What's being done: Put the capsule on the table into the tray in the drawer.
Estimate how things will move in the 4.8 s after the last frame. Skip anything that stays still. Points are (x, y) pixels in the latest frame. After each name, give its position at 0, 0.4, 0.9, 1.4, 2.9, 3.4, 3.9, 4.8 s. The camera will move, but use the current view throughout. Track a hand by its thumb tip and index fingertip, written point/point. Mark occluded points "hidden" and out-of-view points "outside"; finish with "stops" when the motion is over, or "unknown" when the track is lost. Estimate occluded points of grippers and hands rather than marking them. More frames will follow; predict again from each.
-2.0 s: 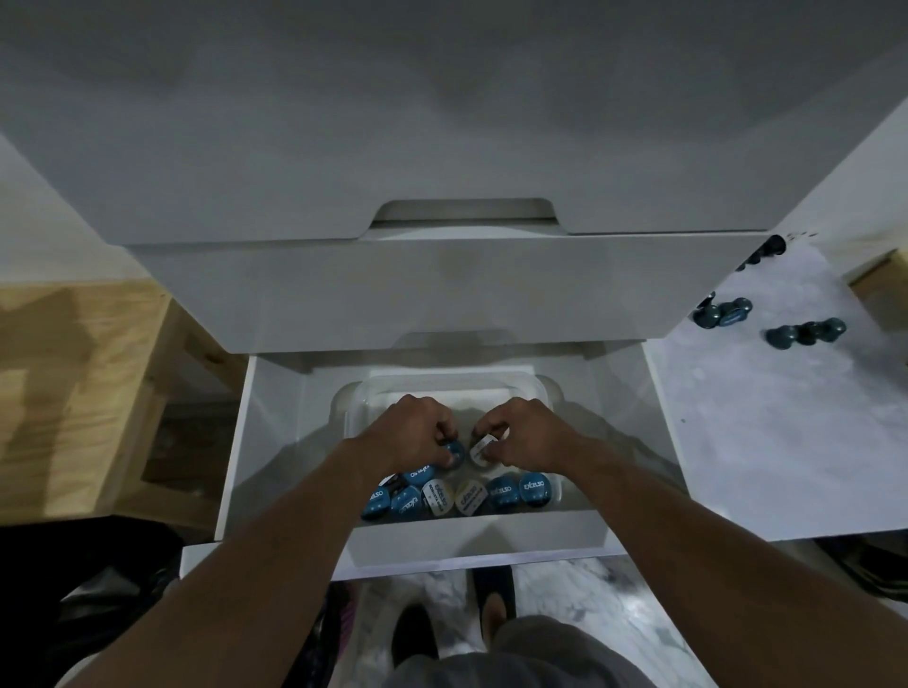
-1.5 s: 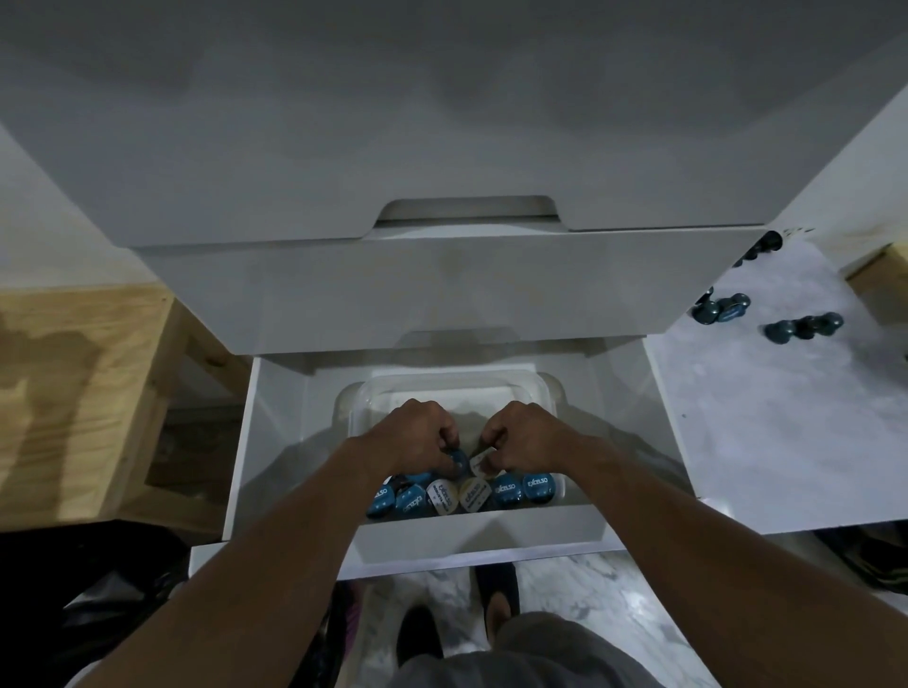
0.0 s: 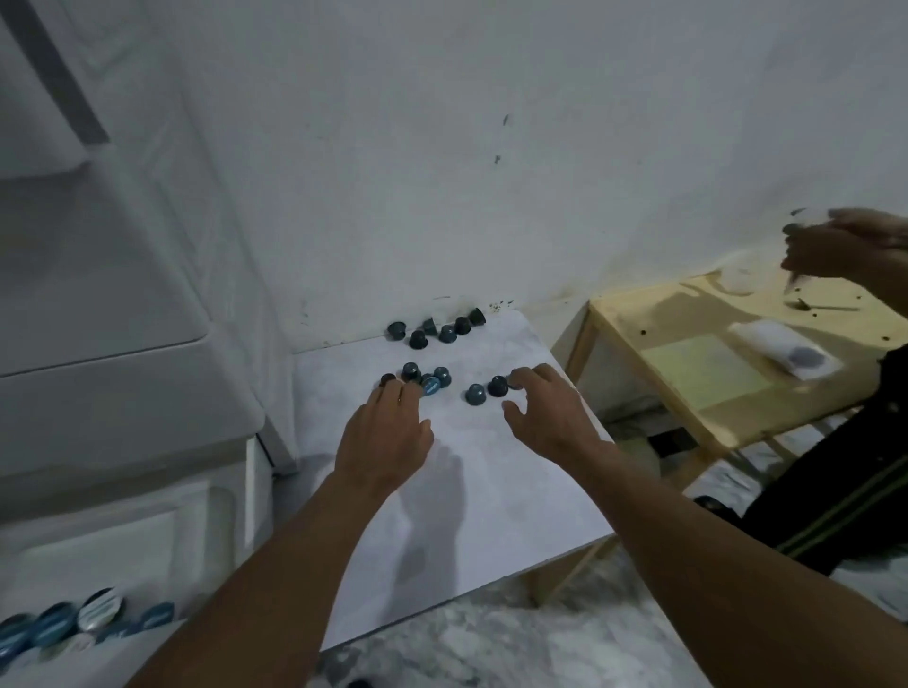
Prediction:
dark capsule with blue lid: (387, 380) (390, 378) (394, 376) (393, 363) outside outside (83, 553) (126, 567)
teal capsule with blue lid: (441, 376) (441, 376) (438, 374) (442, 356) (59, 630) (74, 534) (125, 534) (140, 549)
left hand: (421, 435)/(413, 405) (415, 389)/(411, 375) (392, 376)/(393, 370) (389, 363)/(392, 358) outside (4, 592)/outside (81, 576)/(103, 536) (124, 569)/(143, 545)
right hand: (506, 401)/(509, 382) (469, 375)/(468, 362) (444, 369)/(433, 361) (449, 358)/(443, 352) (62, 645)/(61, 586) (90, 552)/(90, 524) (133, 549)/(138, 512) (153, 557)/(157, 549)

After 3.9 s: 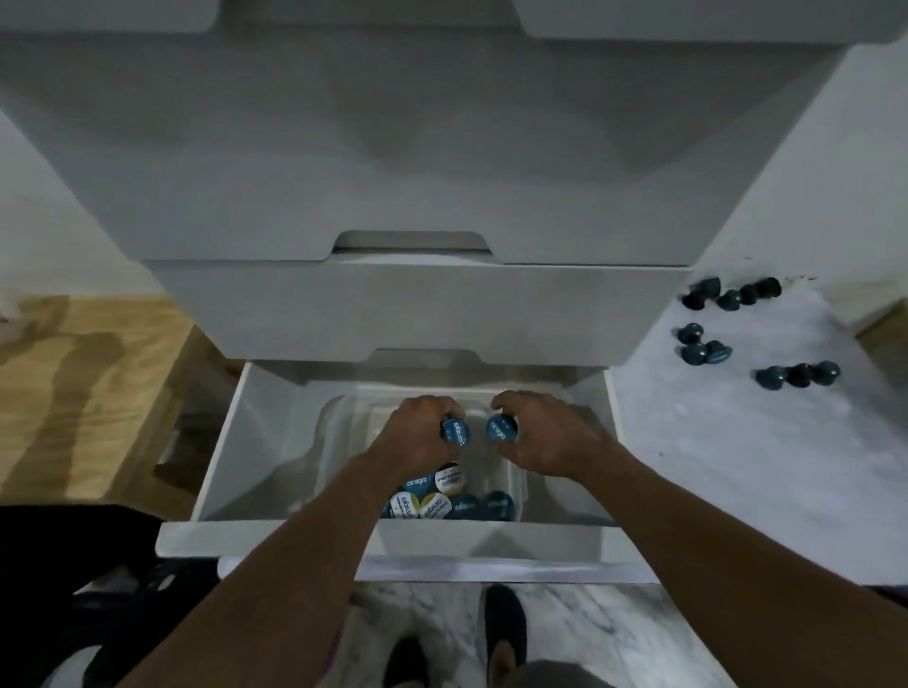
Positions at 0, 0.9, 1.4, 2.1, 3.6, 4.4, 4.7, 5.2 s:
dark capsule with blue lid: (454, 430) (468, 450) (470, 469) stops
teal capsule with blue lid: (501, 427) (497, 443) (496, 469) stops
teal capsule with white lid: (770, 377) (770, 377) (770, 377) (770, 377) (770, 377) (770, 377) (777, 379) (755, 357)
left hand: (453, 449)/(463, 420) (468, 452)/(474, 435) (459, 460)/(476, 454) (444, 464)/(466, 460) outside (818, 362)/(811, 353) (788, 370)/(783, 355) (769, 348)/(768, 338)
right hand: (497, 441)/(492, 408) (497, 451)/(495, 444) (502, 451)/(487, 444) (502, 455)/(487, 448) outside (869, 376)/(856, 361) (815, 370)/(797, 358) (808, 358)/(797, 361)

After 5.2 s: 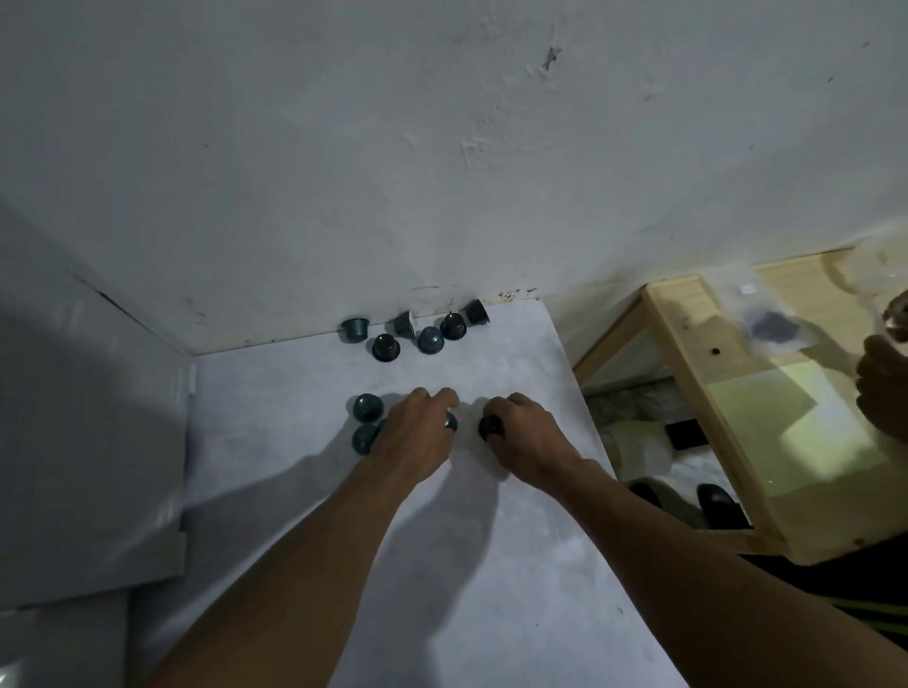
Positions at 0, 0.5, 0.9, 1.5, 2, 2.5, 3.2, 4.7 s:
teal capsule with white lid: (450, 421) (428, 428) (415, 552) outside outside outside outside outside
black capsule with blue lid: (491, 427) (495, 435) (530, 543) outside outside outside outside outside
left hand: (444, 423)/(451, 402) (433, 449)/(428, 424) (465, 575)/(422, 570) outside unknown
right hand: (493, 426)/(488, 425) (495, 453)/(476, 425) (525, 561)/(551, 556) outside outside outside outside outside

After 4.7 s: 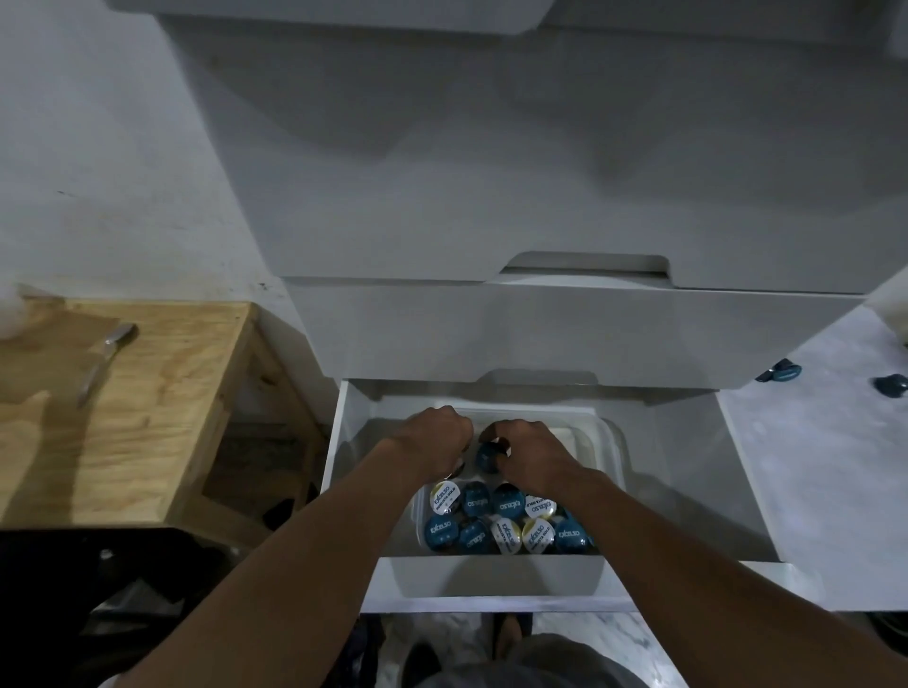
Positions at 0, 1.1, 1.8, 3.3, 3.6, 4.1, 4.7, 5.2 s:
teal capsule with white lid: (891, 384) (891, 384) (891, 384) (891, 384) (891, 384) (842, 373) (907, 371) outside
teal capsule with blue lid: (786, 372) (786, 372) (786, 372) hidden hidden hidden (851, 353) outside
left hand: (451, 452)/(455, 444) (455, 463)/(455, 452) (595, 432)/(591, 410) (847, 391)/(850, 383) (800, 397)/(803, 381) (791, 388)/(810, 371) (865, 358)/(858, 334) outside
right hand: (500, 454)/(482, 435) (484, 470)/(475, 445) (653, 431)/(654, 406) outside outside/(902, 363) (867, 370)/(860, 370) outside outside

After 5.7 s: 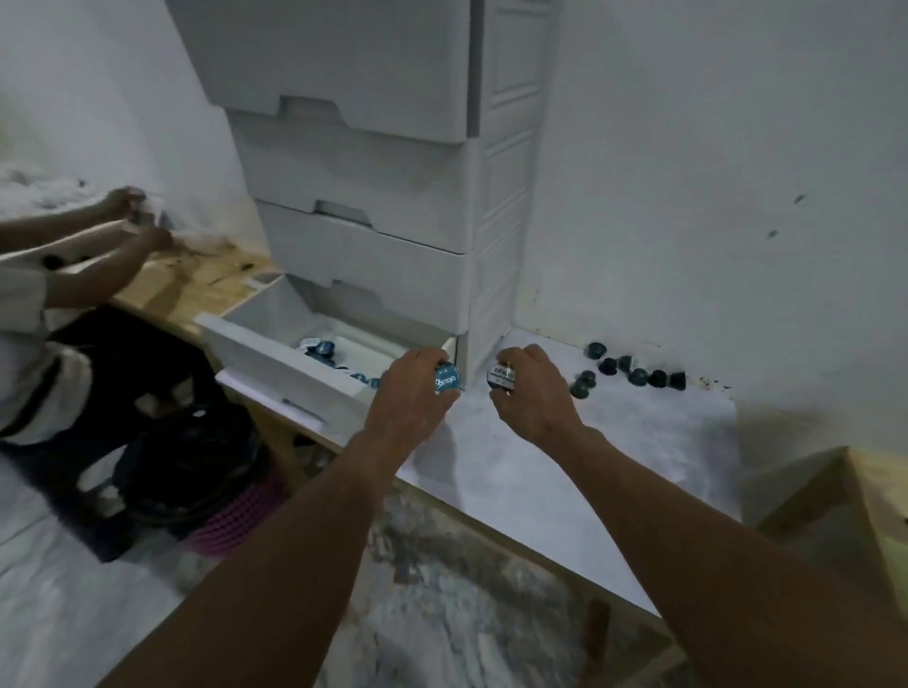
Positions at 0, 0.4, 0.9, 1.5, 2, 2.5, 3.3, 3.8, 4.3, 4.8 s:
teal capsule with white lid: (501, 377) (371, 356) (338, 332) (355, 339) (357, 341) (358, 355) (350, 357) stops
teal capsule with blue lid: (447, 377) (301, 353) (271, 318) (313, 307) (331, 326) (336, 342) (335, 351) stops
left hand: (458, 388)/(445, 361) (319, 363)/(309, 335) (286, 331)/(284, 306) (315, 318)/(326, 305) (329, 337)/(344, 329) (332, 351)/(353, 340) (337, 349)/(350, 349) (345, 329)/(356, 330) (393, 312)/(405, 308) (460, 362)/(462, 351)
right hand: (495, 386)/(499, 356) (362, 368)/(371, 343) (328, 343)/(337, 335) (348, 345)/(356, 329) (349, 344)/(362, 332) (348, 358)/(365, 346) (347, 356)/(355, 352) (366, 333)/(378, 329) (431, 336)/(452, 335) (545, 415)/(571, 407)

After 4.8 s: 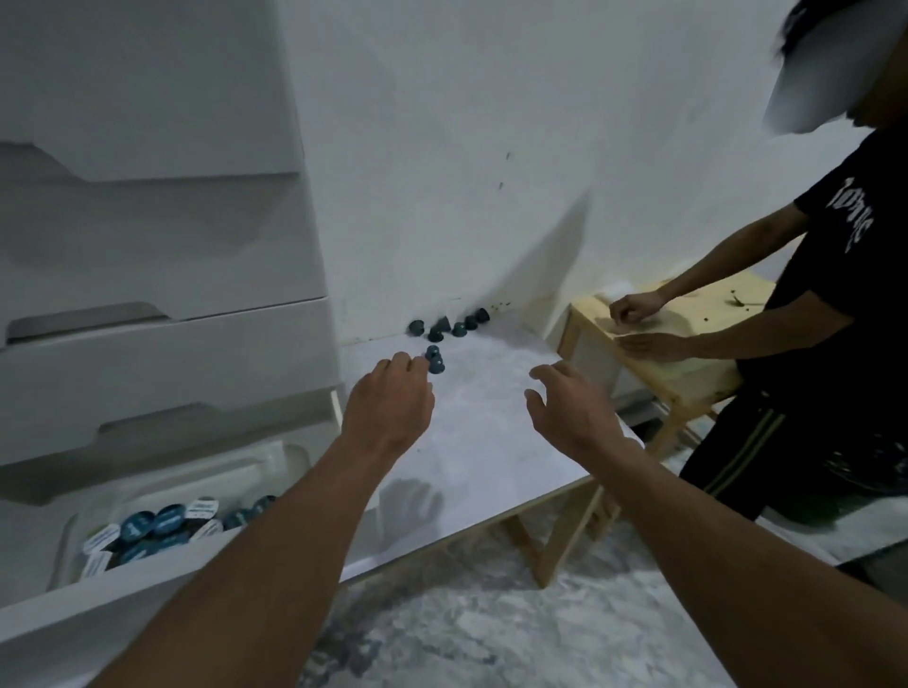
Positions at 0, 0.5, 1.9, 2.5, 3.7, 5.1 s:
teal capsule with blue lid: (436, 365) (436, 365) (414, 362) (414, 360) (360, 452) (219, 478)
teal capsule with blue lid: (431, 353) (431, 353) (431, 349) (448, 336) (417, 395) (259, 465)
left hand: (418, 398)/(414, 387) (437, 334)/(433, 330) (419, 353)/(410, 351) (422, 352)/(410, 342) (392, 449)/(353, 432) (214, 478)/(218, 449)
right hand: (530, 387)/(533, 370) (513, 341)/(510, 329) (431, 349)/(429, 347) (449, 337)/(436, 332) (421, 410)/(396, 384) (254, 473)/(251, 456)

